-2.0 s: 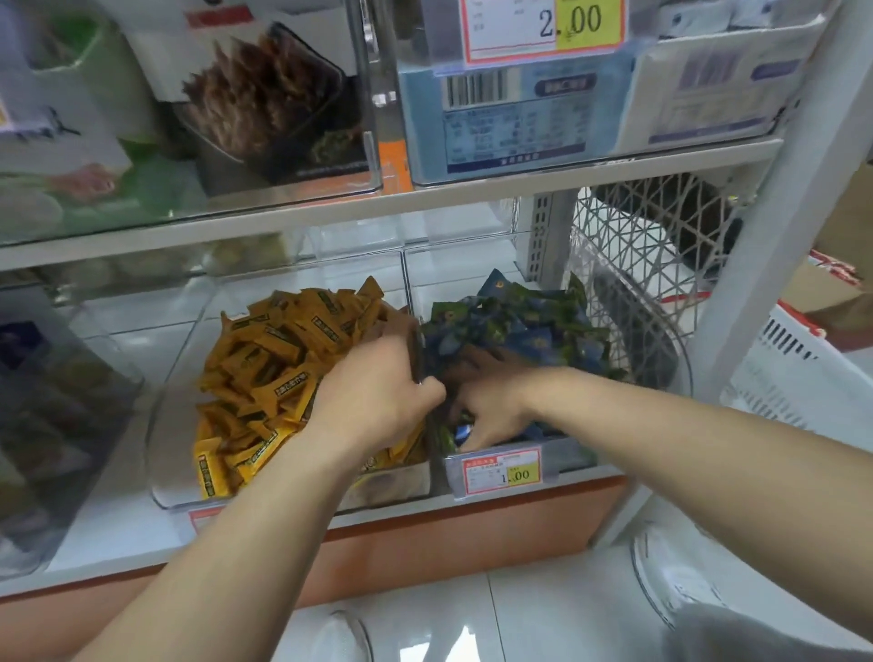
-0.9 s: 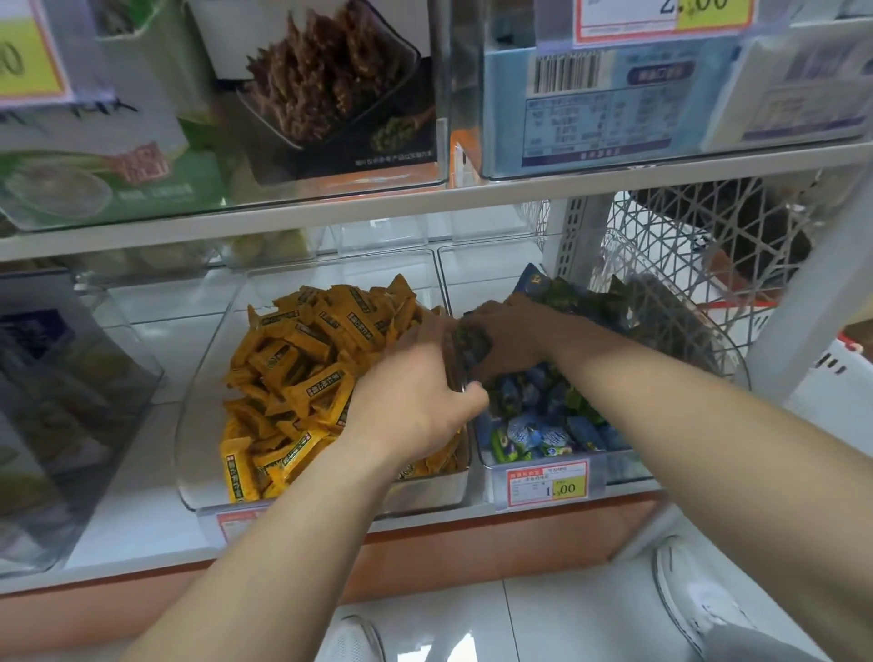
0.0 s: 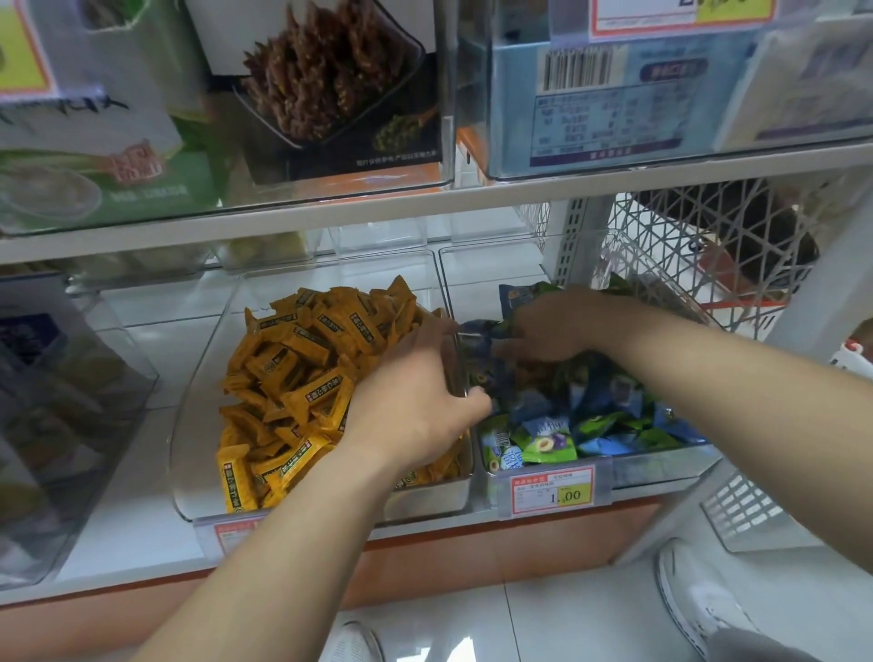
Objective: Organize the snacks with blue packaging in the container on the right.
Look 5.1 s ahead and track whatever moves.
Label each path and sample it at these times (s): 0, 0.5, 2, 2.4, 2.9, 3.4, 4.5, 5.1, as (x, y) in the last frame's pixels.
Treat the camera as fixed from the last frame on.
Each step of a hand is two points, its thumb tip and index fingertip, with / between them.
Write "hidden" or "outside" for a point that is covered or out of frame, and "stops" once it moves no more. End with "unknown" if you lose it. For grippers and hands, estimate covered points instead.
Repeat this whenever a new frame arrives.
yellow snack packet: hidden (510, 332) hidden (497, 344) hidden hidden hidden (535, 320)
left hand: (489, 389)/(464, 325) (495, 379)/(465, 322) (468, 365)/(450, 336) (474, 365)/(450, 329) (492, 369)/(470, 321) (489, 368)/(463, 316) (492, 370)/(466, 316) (498, 370)/(468, 315)
right hand: (488, 361)/(540, 359) (509, 343)/(506, 337) (511, 363)/(511, 348) (498, 333)/(500, 312) (548, 345)/(536, 306) (506, 371)/(516, 374) (480, 377)/(500, 388) (522, 363)/(515, 322)

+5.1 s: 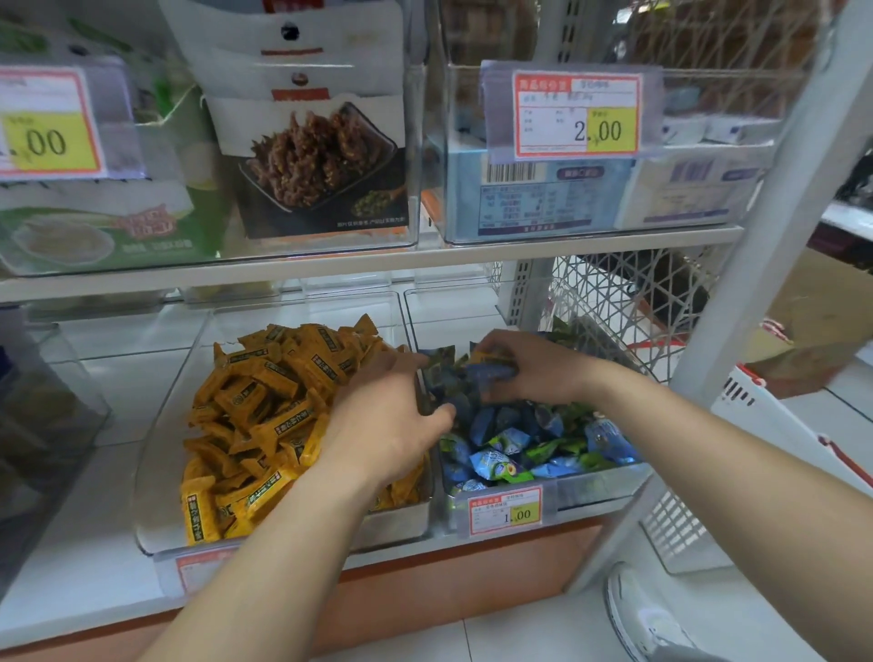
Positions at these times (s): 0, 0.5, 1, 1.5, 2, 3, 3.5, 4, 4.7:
pile of blue and green snack packets: (525, 423) (532, 435) (519, 413) (541, 410) (535, 412) (532, 410) (516, 416) (500, 415) (496, 419)
left hand: (456, 401)/(429, 351) (474, 376)/(465, 328) (389, 372)/(362, 335) (516, 369)/(451, 354) (511, 326)/(454, 351) (507, 307)/(510, 337) (567, 343)/(564, 337) (479, 379)/(466, 356) (507, 387)/(503, 377)
right hand: (477, 395)/(472, 358) (483, 388)/(473, 354) (527, 354)/(537, 323) (502, 347)/(512, 356) (499, 336)/(499, 353) (545, 318)/(524, 329) (538, 431)/(518, 411) (537, 442)/(529, 424) (535, 439)/(531, 422)

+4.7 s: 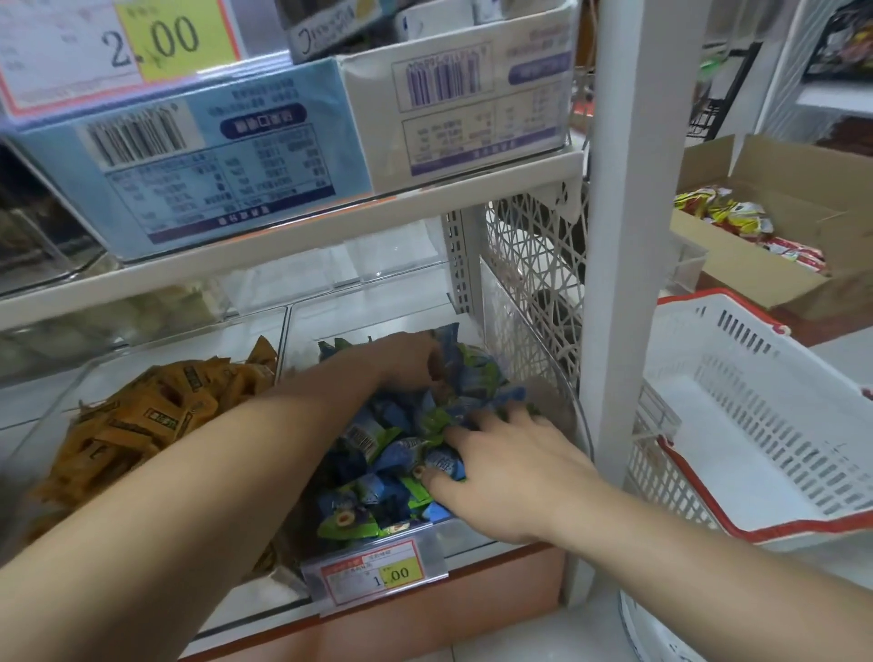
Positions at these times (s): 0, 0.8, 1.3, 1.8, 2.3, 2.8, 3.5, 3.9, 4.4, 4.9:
pile of blue and green snack packets: (409, 437) (375, 438) (415, 409) (422, 420) (413, 430) (418, 441) (418, 421) (419, 429) (401, 425) (401, 432)
left hand: (438, 391)/(437, 379) (194, 419)/(199, 386) (503, 483)/(493, 406) (454, 424)/(423, 374) (441, 386)/(438, 400) (404, 333)/(416, 363) (446, 491)/(466, 435) (419, 450)/(416, 396) (437, 427)/(431, 451) (423, 351)/(433, 364)
right hand: (424, 468)/(445, 437) (425, 487)/(450, 409) (478, 525)/(511, 491) (444, 475)/(468, 452) (425, 445)/(435, 395) (465, 383)/(441, 361) (500, 549)/(490, 504) (501, 553)/(507, 513) (405, 508)/(411, 477) (413, 400)/(434, 326)

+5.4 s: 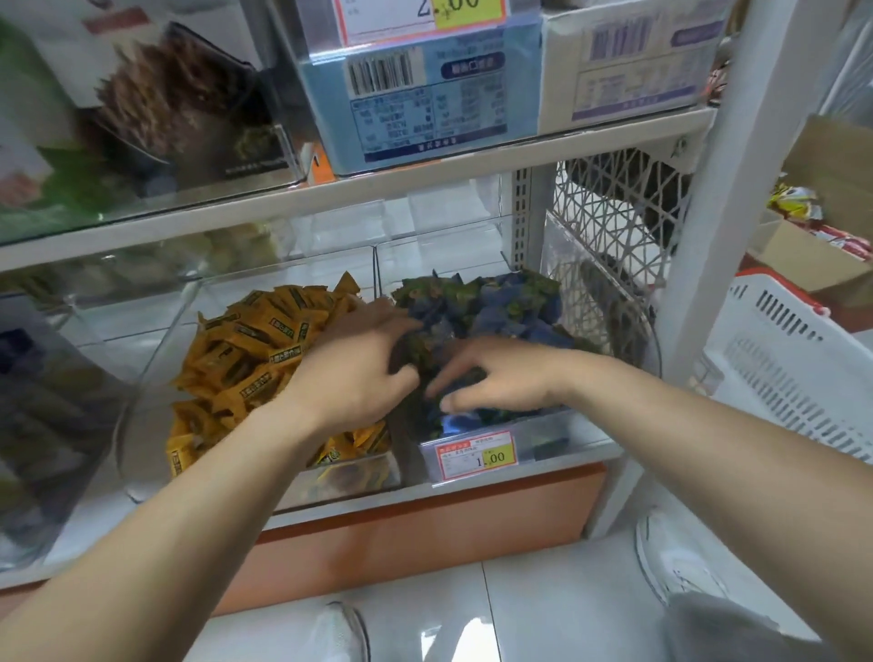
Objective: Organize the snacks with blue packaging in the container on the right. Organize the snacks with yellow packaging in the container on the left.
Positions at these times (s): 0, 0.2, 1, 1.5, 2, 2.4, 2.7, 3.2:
pile of blue and green snack packets: (484, 341) (476, 340) (482, 363) (477, 346) stops
pile of yellow snack packets: (273, 375) (273, 375) (273, 375) (289, 379) (305, 381) (308, 382) (306, 385) (291, 381)
left hand: (418, 359)/(422, 319) (410, 366)/(418, 339) (404, 366)/(417, 343) (301, 347)/(299, 309) (246, 367)/(229, 329) (257, 382)/(244, 332) (255, 389)/(232, 344) (235, 362)/(218, 324)
right hand: (437, 406)/(425, 400) (456, 432)/(441, 402) (421, 359)/(408, 311) (326, 340)/(320, 286) (272, 360)/(297, 332) (248, 332)/(245, 298) (219, 302)/(224, 271) (263, 356)/(275, 308)

